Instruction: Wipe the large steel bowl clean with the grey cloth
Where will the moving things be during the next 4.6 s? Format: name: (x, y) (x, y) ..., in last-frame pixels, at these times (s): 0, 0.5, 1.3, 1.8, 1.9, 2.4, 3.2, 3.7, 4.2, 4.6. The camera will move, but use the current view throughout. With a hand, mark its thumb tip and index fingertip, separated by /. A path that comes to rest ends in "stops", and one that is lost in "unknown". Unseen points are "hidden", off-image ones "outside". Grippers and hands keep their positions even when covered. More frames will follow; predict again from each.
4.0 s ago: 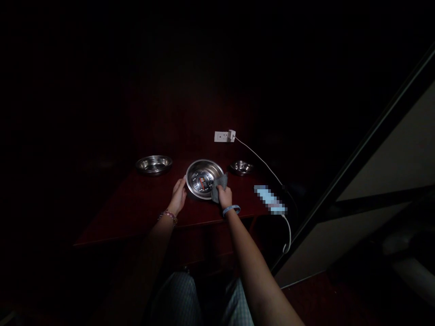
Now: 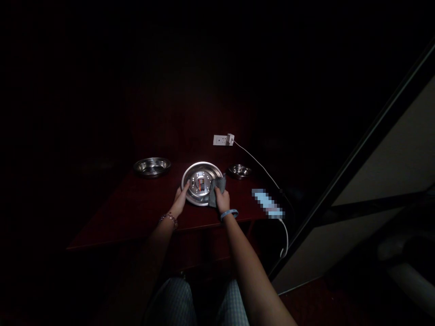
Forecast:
left hand: (190, 180)/(191, 180) (201, 190)/(197, 180) (191, 182)/(191, 179) (198, 191)/(200, 186) (197, 190)/(197, 183) (195, 184)/(191, 177) (193, 187)/(194, 181) (192, 187)/(194, 182) (199, 188)/(198, 184) (196, 190)/(197, 185)

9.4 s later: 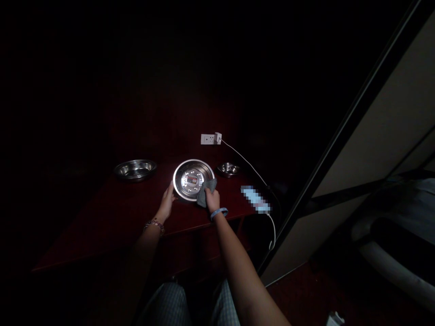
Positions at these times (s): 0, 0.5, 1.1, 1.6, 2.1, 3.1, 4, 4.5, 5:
left hand: (172, 180)/(178, 181) (172, 181)/(177, 181) (181, 185)/(180, 182) (180, 189)/(180, 184) stops

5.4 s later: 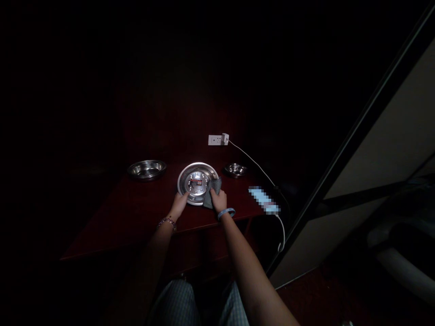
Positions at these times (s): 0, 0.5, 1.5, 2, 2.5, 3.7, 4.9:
left hand: (191, 189)/(191, 184) (190, 189)/(190, 186) (190, 187)/(190, 185) (189, 188)/(185, 180) (196, 188)/(190, 179) (194, 186)/(188, 179) (200, 189)/(196, 181)

